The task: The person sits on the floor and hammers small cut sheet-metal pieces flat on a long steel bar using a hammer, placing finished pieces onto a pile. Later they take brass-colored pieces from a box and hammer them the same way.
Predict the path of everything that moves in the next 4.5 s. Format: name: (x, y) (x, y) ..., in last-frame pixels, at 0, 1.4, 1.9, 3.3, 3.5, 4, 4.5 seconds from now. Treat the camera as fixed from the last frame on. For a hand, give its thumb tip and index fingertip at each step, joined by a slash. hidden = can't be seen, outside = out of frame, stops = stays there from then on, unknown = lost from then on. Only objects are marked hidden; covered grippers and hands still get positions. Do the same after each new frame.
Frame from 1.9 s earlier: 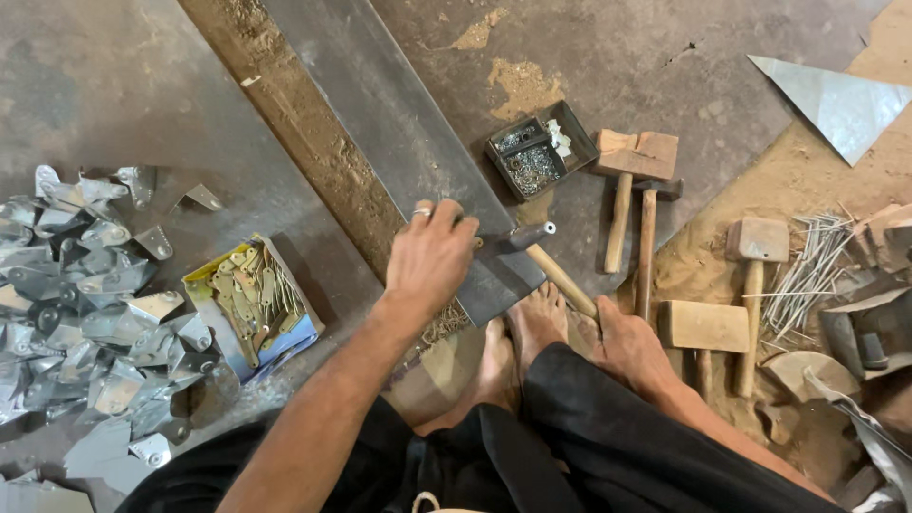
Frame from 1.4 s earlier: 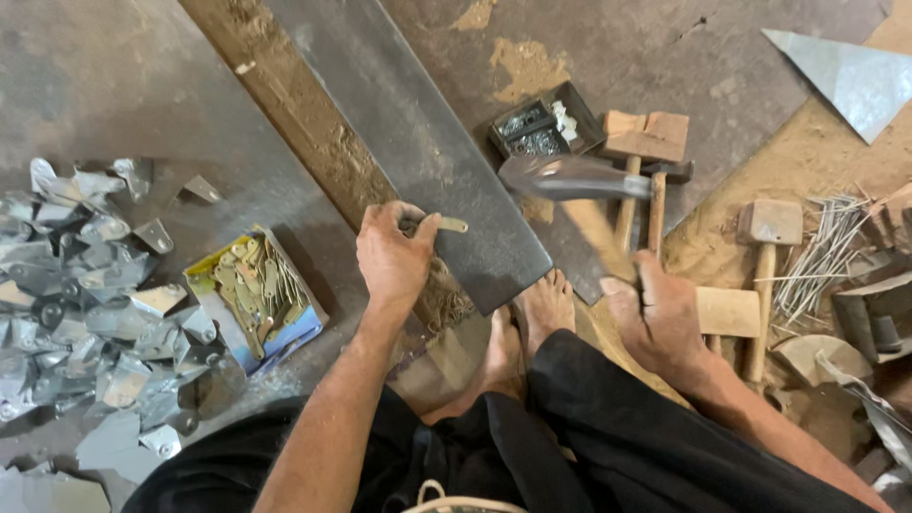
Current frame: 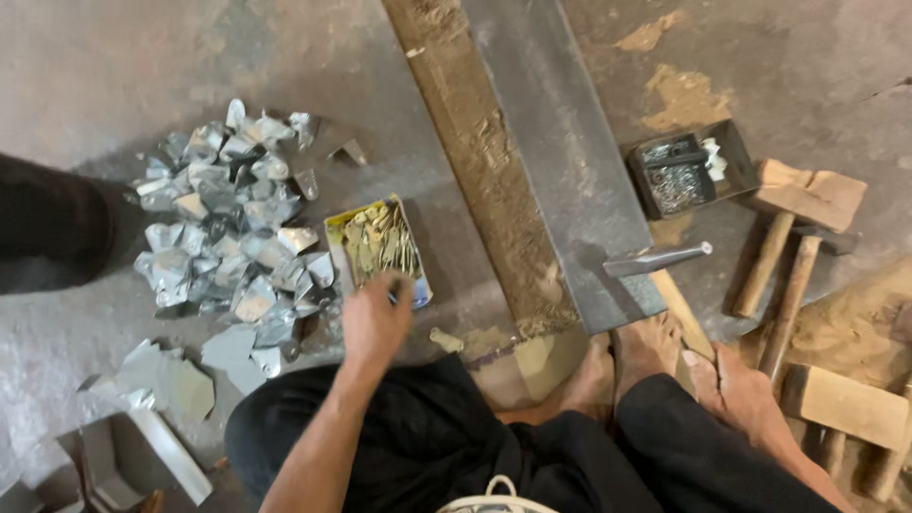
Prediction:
steel hammer with wooden handle: (671, 295) (711, 268) (706, 292) (769, 314) (670, 261) (711, 292) (670, 297)
curved brass strip: hidden (593, 240) (595, 240) (575, 247) (574, 245) (574, 247) (451, 335)
left hand: (413, 284)/(408, 281) (553, 235)/(554, 213) (579, 235)/(543, 212) (567, 233)/(541, 236) (569, 232)/(542, 235) (570, 234)/(543, 236) (441, 297)/(434, 288)
right hand: (697, 362)/(707, 345) (736, 346)/(746, 338) (717, 350)/(733, 339) (720, 344)/(726, 357) (706, 340)/(720, 344) (715, 355)/(734, 341) (693, 364)/(703, 348)

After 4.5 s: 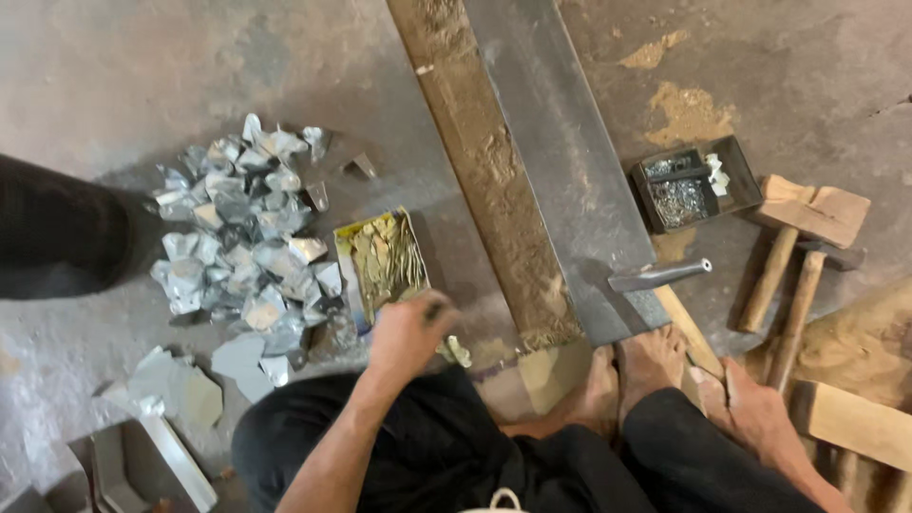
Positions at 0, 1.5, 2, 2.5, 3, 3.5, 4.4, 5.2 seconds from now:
steel hammer with wooden handle: (677, 311) (754, 282) (716, 319) (668, 319) (652, 282) (692, 268) (669, 305) (657, 314)
curved brass strip: hidden (592, 248) (591, 249) (586, 249) (581, 250) (584, 249) (419, 331) (419, 331)
left hand: (448, 307)/(441, 298) (578, 245)/(563, 242) (578, 243)/(564, 239) (593, 250)/(594, 241) (571, 241)/(554, 240) (571, 243)/(553, 241) (385, 271)/(374, 271) (349, 275)/(346, 274)
right hand: (701, 379)/(711, 362) (737, 350)/(746, 349) (721, 355)/(735, 342) (698, 388)/(716, 375) (696, 343)/(712, 340) (718, 348)/(730, 349) (691, 372)/(705, 361) (682, 379)/(702, 366)

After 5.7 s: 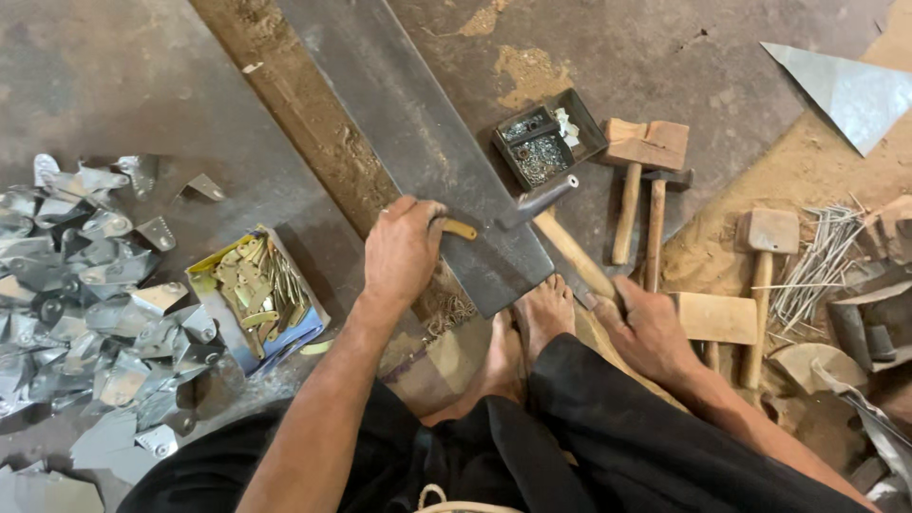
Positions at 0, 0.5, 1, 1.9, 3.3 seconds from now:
steel hammer with wooden handle: (561, 239) (549, 241) (648, 223) (575, 236) (557, 258)
left hand: (442, 221)/(437, 212) (447, 221)/(429, 220) (448, 217)/(429, 218) (444, 219)/(431, 219) (337, 315)/(332, 303)
right hand: (597, 298)/(610, 298) (591, 304)/(606, 296) (606, 285)/(621, 281) (610, 301)/(623, 294) (588, 313)/(601, 286)

